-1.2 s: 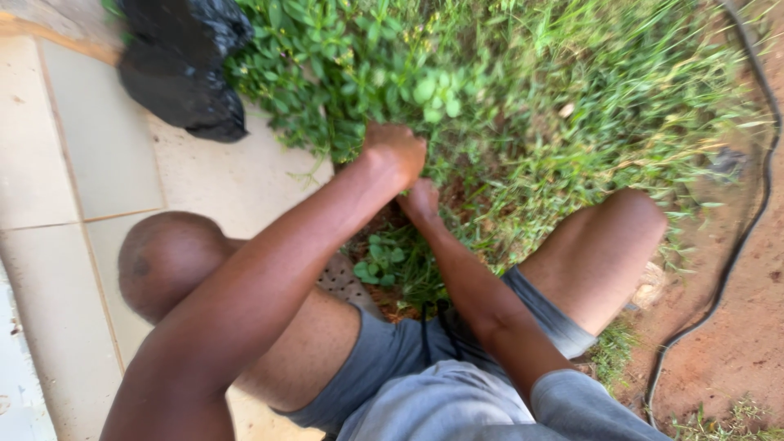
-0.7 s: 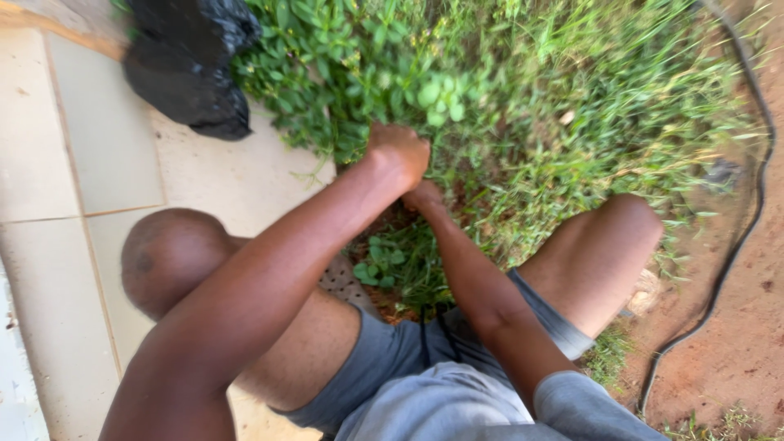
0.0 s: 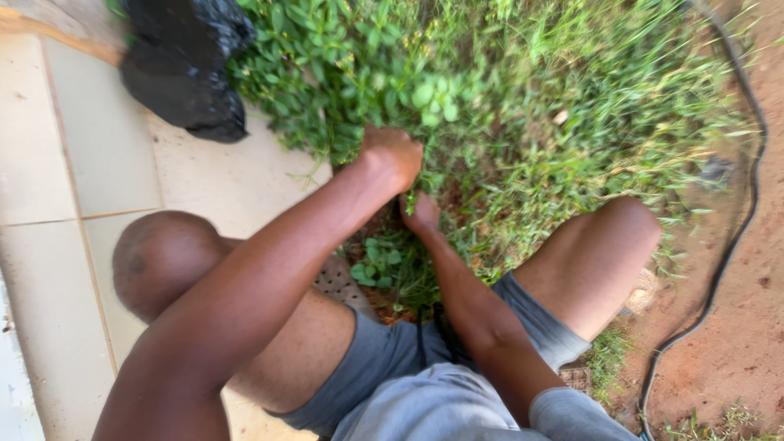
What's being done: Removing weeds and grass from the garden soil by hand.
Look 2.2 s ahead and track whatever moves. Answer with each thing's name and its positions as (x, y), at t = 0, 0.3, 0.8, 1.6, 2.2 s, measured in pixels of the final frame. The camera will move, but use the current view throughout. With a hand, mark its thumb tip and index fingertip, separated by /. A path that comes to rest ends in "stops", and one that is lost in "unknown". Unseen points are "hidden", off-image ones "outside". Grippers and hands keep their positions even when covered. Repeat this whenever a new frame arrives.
small tuft of green weeds: (412, 201) (423, 204) (407, 202) (413, 221) (409, 248)
right hand: (400, 195)/(412, 198) (411, 195)/(417, 196) (413, 180)/(400, 198) (396, 219)/(407, 219) (411, 261)/(420, 256)

